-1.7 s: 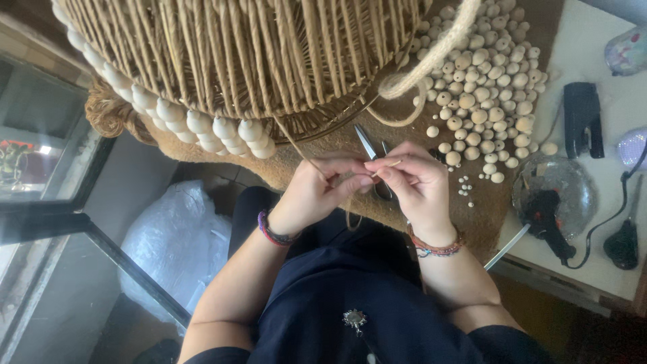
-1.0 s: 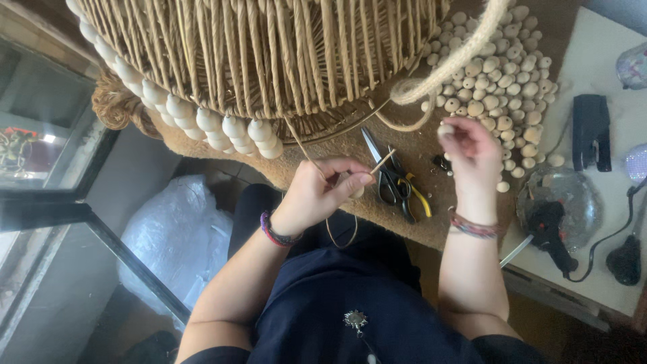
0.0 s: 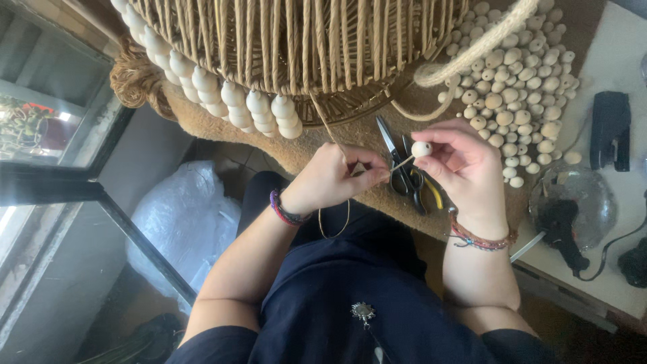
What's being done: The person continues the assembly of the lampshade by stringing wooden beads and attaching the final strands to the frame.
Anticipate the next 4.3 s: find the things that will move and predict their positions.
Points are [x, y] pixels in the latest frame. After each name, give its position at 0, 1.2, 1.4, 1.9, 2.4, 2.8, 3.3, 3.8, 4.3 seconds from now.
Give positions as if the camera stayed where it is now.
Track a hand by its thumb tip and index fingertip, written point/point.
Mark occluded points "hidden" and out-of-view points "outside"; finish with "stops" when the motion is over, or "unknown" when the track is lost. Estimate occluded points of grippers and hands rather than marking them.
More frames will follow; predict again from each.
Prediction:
tan cord strung with wooden beads: [356, 170] [362, 167] [358, 165] [361, 171] [358, 171] [370, 172] [360, 172] [359, 163] [350, 166]
large round wooden bead: hidden hidden hidden [425, 150] [421, 156] [400, 167] hidden hidden hidden
left hand: [384, 177]/[386, 175] [391, 166]/[392, 167] [388, 161]/[391, 162] [391, 175]/[395, 173] [390, 175]/[393, 174] [401, 180]/[402, 150] [395, 170]/[394, 165] [393, 162]/[390, 164] [388, 173]/[386, 170]
right hand: [417, 157]/[420, 134] [435, 100]/[450, 96] [433, 101]/[444, 94] [424, 161]/[430, 138] [416, 165]/[424, 145] [408, 161]/[406, 156] [466, 122]/[467, 117] [459, 113]/[456, 109] [406, 150]/[404, 144]

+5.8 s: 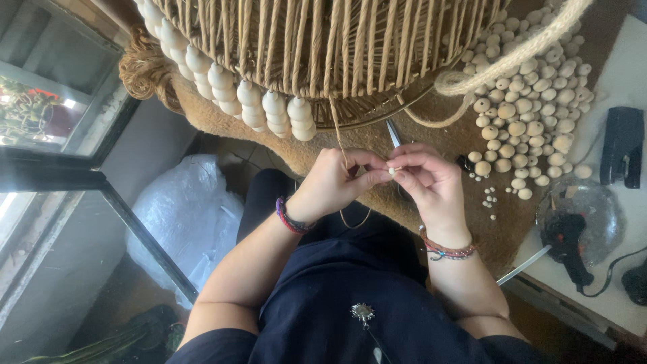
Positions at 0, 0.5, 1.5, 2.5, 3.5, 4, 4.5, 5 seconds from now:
tan cord strung with wooden beads: [354, 173] [352, 175] [362, 197] [376, 255] [346, 241] [347, 246] [330, 216] [348, 217]
small white bead: [391, 171] [389, 177] [386, 189] hidden hidden hidden hidden hidden
left hand: [390, 178]/[389, 174] [391, 187]/[391, 178] [359, 219]/[322, 160] [369, 264]/[373, 258] [341, 243]/[340, 249] [330, 243]/[329, 252] [364, 252]/[360, 249] [329, 227]/[325, 225]
right hand: [392, 168]/[391, 161] [390, 170]/[388, 168] [399, 182]/[389, 180] [462, 242]/[443, 246] [411, 294]/[440, 266] [504, 245]/[489, 235] [375, 229]/[370, 226] [456, 200]/[449, 206]

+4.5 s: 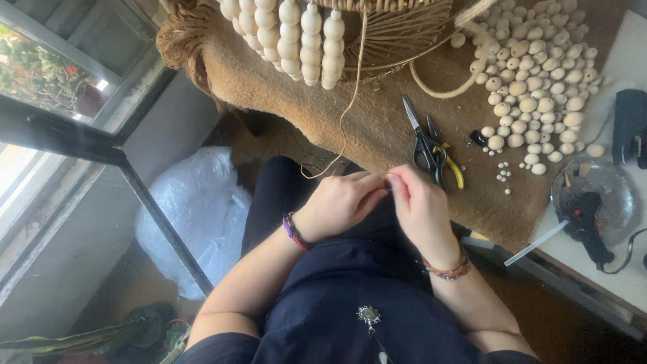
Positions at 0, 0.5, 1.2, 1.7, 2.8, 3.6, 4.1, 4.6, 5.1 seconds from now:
tan cord strung with wooden beads: [349, 162] [365, 170] [353, 161] [359, 168] [377, 172] [369, 175] [386, 163] [390, 166] [382, 160]
left hand: [382, 192]/[379, 192] [347, 175]/[342, 176] [392, 191]/[389, 191] [387, 185]/[379, 190] [371, 174]/[368, 185] [386, 176]/[380, 189] [390, 183]/[379, 193] [392, 184]/[383, 196] [388, 177]/[378, 187]
right hand: [393, 177]/[387, 177] [472, 152]/[465, 160] [401, 166]/[396, 169] [409, 164]/[402, 163] [443, 151]/[433, 151] [385, 162]/[383, 164] [387, 164]/[387, 165] [392, 162]/[391, 165] [387, 160]/[388, 162]

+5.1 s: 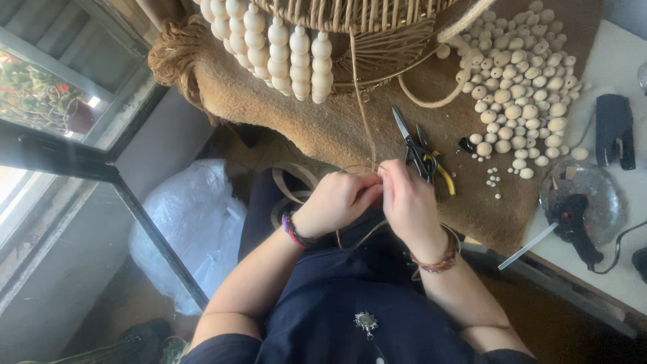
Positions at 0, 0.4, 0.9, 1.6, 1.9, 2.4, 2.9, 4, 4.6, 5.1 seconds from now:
tan cord strung with wooden beads: [374, 172] [367, 182] [369, 186] [377, 189] [377, 193] [372, 181] [371, 182] [347, 183] [416, 242] [400, 208]
small white bead: hidden hidden hidden hidden hidden hidden hidden [363, 161] [448, 219] [436, 190]
left hand: [380, 189]/[371, 198] [362, 186]/[356, 198] [364, 187]/[359, 198] [376, 188]/[370, 200] [361, 179]/[357, 188] [370, 188]/[363, 187] [336, 161]/[329, 164] [356, 227]/[359, 219] [372, 222]/[353, 161] [340, 270]/[347, 238]
right hand: [379, 172]/[379, 173] [453, 143]/[445, 147] [454, 144]/[446, 147] [381, 166]/[380, 166] [412, 152]/[410, 163] [379, 179]/[374, 191] [452, 166]/[436, 178] [392, 170]/[381, 184] [506, 202]/[491, 221] [485, 186]/[467, 201]

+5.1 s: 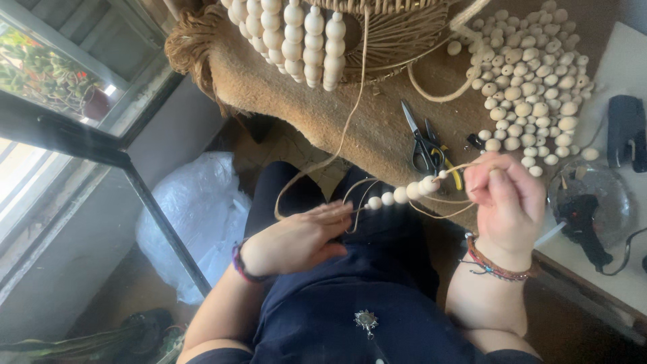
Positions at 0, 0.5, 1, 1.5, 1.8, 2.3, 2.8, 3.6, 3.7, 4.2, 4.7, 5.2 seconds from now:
tan cord strung with wooden beads: [406, 193] [408, 187] [365, 180] [373, 179] [345, 173] [309, 139] [330, 142] [340, 131] [345, 132] [332, 122] [353, 116] [356, 115]
left hand: [344, 254]/[352, 224] [404, 193]/[401, 196] [363, 186]/[356, 189] [371, 183]/[362, 184] [354, 175]/[344, 175] [353, 164]/[343, 168] [379, 177]/[372, 177] [358, 178]/[368, 182] [359, 180]/[369, 182] [350, 181]/[352, 185] [350, 171]/[360, 179] [352, 177]/[364, 185]
right hand: [492, 170]/[473, 186] [437, 176]/[424, 192] [471, 151]/[466, 162] [420, 161]/[410, 174] [443, 153]/[438, 165] [448, 164]/[434, 177] [389, 172]/[387, 181] [370, 196]/[368, 207] [372, 199]/[370, 210] [388, 237]/[391, 253] [395, 199]/[390, 211] [368, 78]/[382, 76]

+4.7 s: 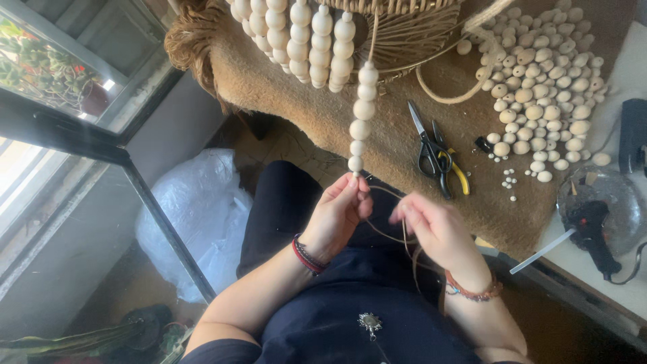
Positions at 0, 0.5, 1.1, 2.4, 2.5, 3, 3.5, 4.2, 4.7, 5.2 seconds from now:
tan cord strung with wooden beads: [362, 119] [365, 119] [357, 117] [340, 123] [346, 119] [358, 118] [377, 108] [371, 106] [358, 114] [360, 105]
left hand: [357, 176]/[368, 186] [359, 182]/[371, 191] [345, 169]/[357, 178] [309, 134]/[330, 127] [316, 133]/[334, 133] [326, 119]/[348, 124] [340, 131]/[344, 117] [346, 111]/[347, 88] [342, 107]/[331, 102] [339, 149]/[350, 162]
right hand: [405, 207]/[398, 219] [379, 81]/[394, 79] [374, 75]/[391, 71] [339, 98]/[341, 93] [339, 96]/[343, 93] [365, 71]/[369, 71] [372, 37]/[354, 39] [375, 87]/[373, 77] [373, 68]/[361, 70] [453, 156]/[440, 174]

